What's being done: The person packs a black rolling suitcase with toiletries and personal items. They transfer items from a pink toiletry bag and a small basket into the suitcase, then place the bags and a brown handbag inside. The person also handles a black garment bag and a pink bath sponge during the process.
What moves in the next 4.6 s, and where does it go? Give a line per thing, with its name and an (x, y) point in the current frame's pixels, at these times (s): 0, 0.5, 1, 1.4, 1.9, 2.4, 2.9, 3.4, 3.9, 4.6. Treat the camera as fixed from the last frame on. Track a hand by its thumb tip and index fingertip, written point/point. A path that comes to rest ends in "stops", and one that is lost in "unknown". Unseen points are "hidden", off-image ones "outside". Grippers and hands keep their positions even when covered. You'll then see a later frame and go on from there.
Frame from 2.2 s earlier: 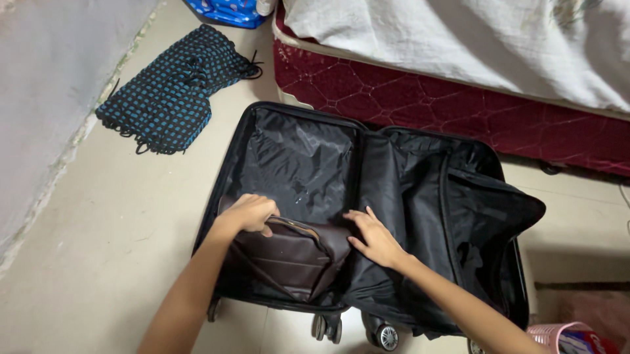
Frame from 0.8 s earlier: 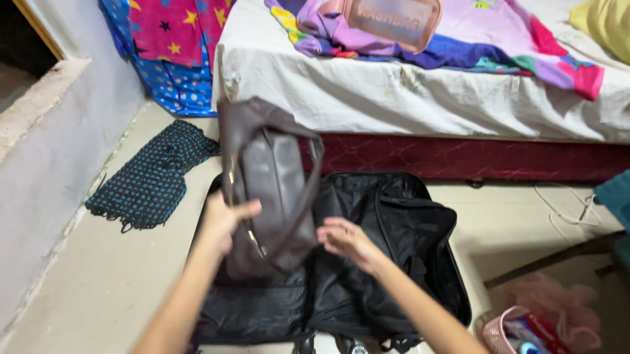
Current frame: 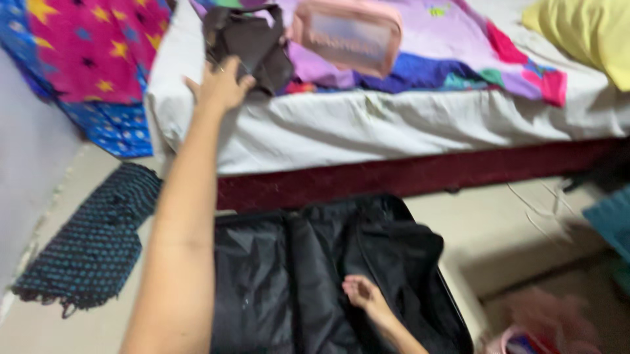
black suitcase divider flap with mesh pocket: (330, 275) (328, 301) (280, 286) (201, 320) (203, 307) (203, 307) (206, 311) (210, 305) (211, 299) (208, 304)
left hand: (248, 82)/(232, 56) (274, 278)/(276, 268) (276, 291)/(258, 252) (149, 310)/(155, 293) (165, 353)/(151, 332) outside outside outside (214, 250)/(216, 250) (219, 303)/(217, 291)
right hand: (350, 296)/(347, 282) (356, 297)/(366, 286) (256, 248)/(258, 247) (202, 303)/(194, 288) outside/(236, 341) outside outside outside outside (217, 340)/(206, 331)

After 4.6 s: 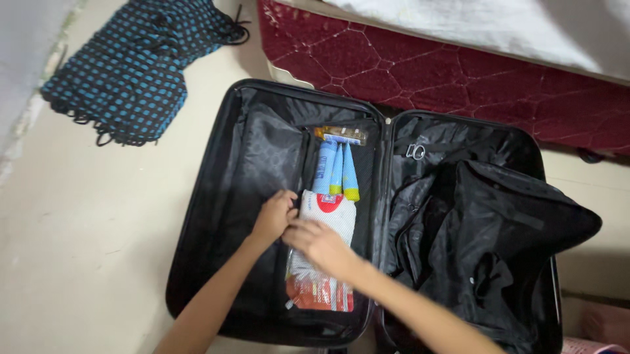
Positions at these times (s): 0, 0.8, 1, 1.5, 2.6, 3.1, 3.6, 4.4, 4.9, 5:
black suitcase divider flap with mesh pocket: (287, 211) (281, 216) (282, 223) (283, 223) (289, 233) (291, 236) (287, 236) (290, 237) (294, 232) (293, 229)
cotton swab pack with orange sachet: (319, 281) (319, 281) (319, 281) (316, 273) (318, 284) (313, 266) (238, 246) (219, 270) stops
white packet with red logo: (328, 214) (328, 214) (328, 214) (328, 214) (328, 214) (328, 214) (328, 214) (258, 224) (253, 230) (253, 230)
left hand: (293, 208)/(294, 195) (281, 223)/(281, 207) (308, 242)/(295, 225) (316, 253)/(299, 230) (308, 293)/(305, 266) (303, 273)/(298, 236) (244, 246)/(227, 236) (265, 224)/(236, 190) (318, 189)/(302, 168) (324, 187)/(303, 163)
right hand: (298, 260)/(288, 246) (321, 249)/(304, 242) (329, 251)/(317, 242) (350, 265)/(339, 260) (356, 285)/(344, 277) (362, 278)/(350, 275) (350, 285)/(338, 273) (344, 282)/(341, 272) (329, 238)/(342, 226) (338, 226)/(347, 221)

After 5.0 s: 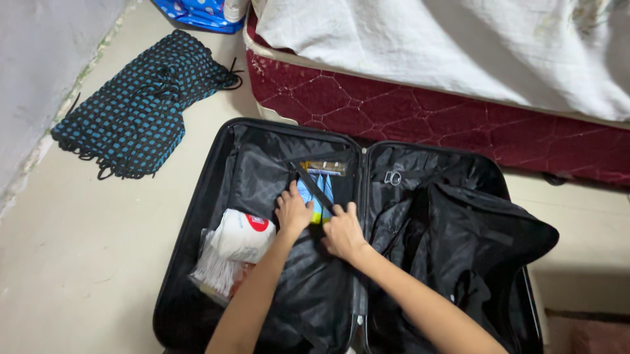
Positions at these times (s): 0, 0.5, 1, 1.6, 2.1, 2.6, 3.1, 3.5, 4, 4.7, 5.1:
blue tube with yellow cap: (318, 197) (318, 205) (321, 233) (261, 179) (259, 193) (251, 197) (265, 206) stops
blue tube with yellow cap: (328, 196) (324, 212) (328, 236) (270, 185) (271, 202) (263, 194) (272, 194) stops
light blue bottle: (305, 194) (303, 199) (309, 222) (240, 175) (240, 190) (244, 198) stops
small amber bottle with orange cap: (324, 168) (324, 168) (324, 168) (324, 168) (321, 179) (306, 197) (300, 248) (303, 240) stops
pink washbag: hidden hidden hidden hidden hidden hidden outside outside outside (596, 151) (414, 244)
left hand: (314, 205)/(295, 185) (332, 215)/(314, 190) (326, 261)/(319, 222) (280, 184)/(247, 168) (277, 201)/(240, 171) (288, 197)/(280, 185) (293, 229)/(289, 218) (307, 214)/(314, 197) (306, 194)/(314, 177) (474, 121)/(473, 85) (370, 227)/(364, 225)
right hand: (328, 239)/(336, 234) (343, 222)/(343, 210) (343, 229)/(338, 203) (328, 219)/(318, 195) (320, 198)/(321, 175) (303, 212)/(316, 197) (300, 260)/(301, 221) (489, 165)/(493, 137) outside outside (465, 272)/(475, 259)

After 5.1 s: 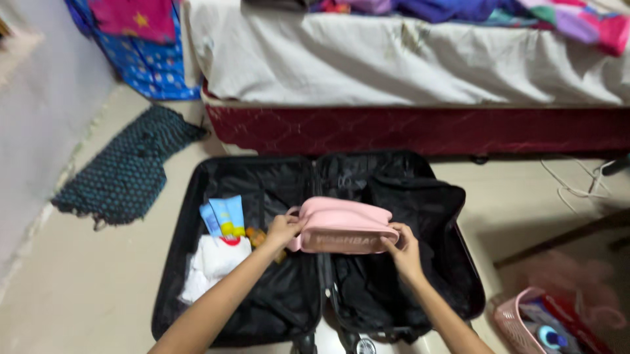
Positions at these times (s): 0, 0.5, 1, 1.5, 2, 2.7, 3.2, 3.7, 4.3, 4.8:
white packet with red logo: (222, 256) (222, 256) (222, 256) (222, 256) (222, 256) (222, 256) (222, 256) (228, 261) (288, 199) (301, 241)
pink washbag: (345, 226) (338, 230) (329, 214) (305, 219) (304, 227) (312, 229) (307, 236) (308, 241) (314, 253) (307, 244)
left hand: (307, 220)/(305, 221) (283, 230)/(283, 233) (277, 197)/(275, 205) (352, 238)/(354, 230) (343, 283)/(343, 276) (288, 276)/(294, 269) (283, 278)/(297, 258) (229, 268)/(222, 244) (281, 223)/(277, 197) (300, 255)/(290, 228)
right hand: (383, 237)/(388, 226) (363, 248)/(378, 206) (363, 240)/(368, 207) (331, 259)/(336, 231) (336, 231)/(335, 231) (355, 238)/(350, 238) (343, 243)/(336, 221) (335, 250)/(321, 224) (329, 249)/(323, 227) (341, 247)/(334, 225)

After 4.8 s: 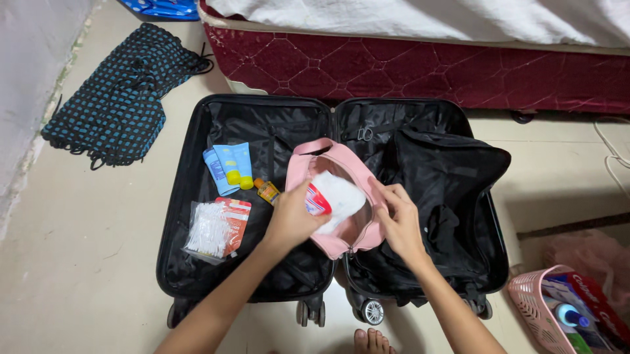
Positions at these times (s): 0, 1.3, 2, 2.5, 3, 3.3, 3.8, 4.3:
white packet with red logo: (333, 200) (349, 239) (361, 235) (352, 239) (343, 243) (345, 248) (339, 252) (337, 256)
pink washbag: (337, 202) (339, 204) (346, 203) (342, 208) (339, 207) (342, 213) (335, 215) (336, 216)
left hand: (330, 215)/(318, 182) (328, 260)/(340, 229) (339, 263)/(361, 222) (343, 267)/(353, 219) (329, 275)/(326, 224) (337, 259)/(335, 228) (327, 260)/(331, 228) (330, 267)/(332, 227)
right hand: (379, 209)/(372, 182) (375, 247)/(358, 222) (363, 185)/(344, 163) (358, 191)/(347, 162) (366, 231)/(355, 224) (354, 237)/(349, 226) (350, 250)/(350, 242) (344, 248)/(343, 243)

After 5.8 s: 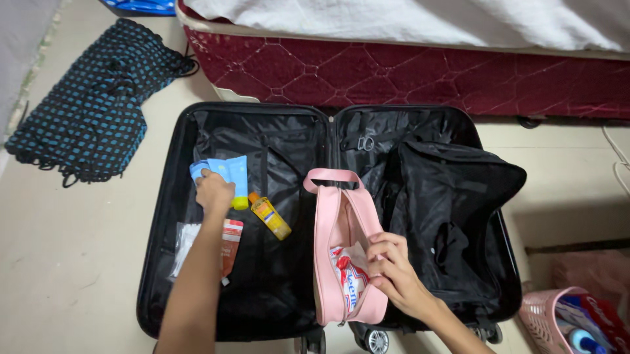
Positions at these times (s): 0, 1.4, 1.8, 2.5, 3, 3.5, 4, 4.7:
blue tube with yellow cap: (220, 177) hidden (342, 266) stops
blue tube with yellow cap: (238, 182) (238, 182) (236, 179) (307, 178) (344, 210) (338, 214) (341, 239) (341, 239)
left hand: (233, 180)/(204, 172) (339, 220)/(332, 204) (247, 189)/(230, 182) (303, 189)/(310, 173) (354, 241)/(349, 194) (347, 247)/(344, 226) (325, 219)/(325, 210) (276, 217)/(262, 211)

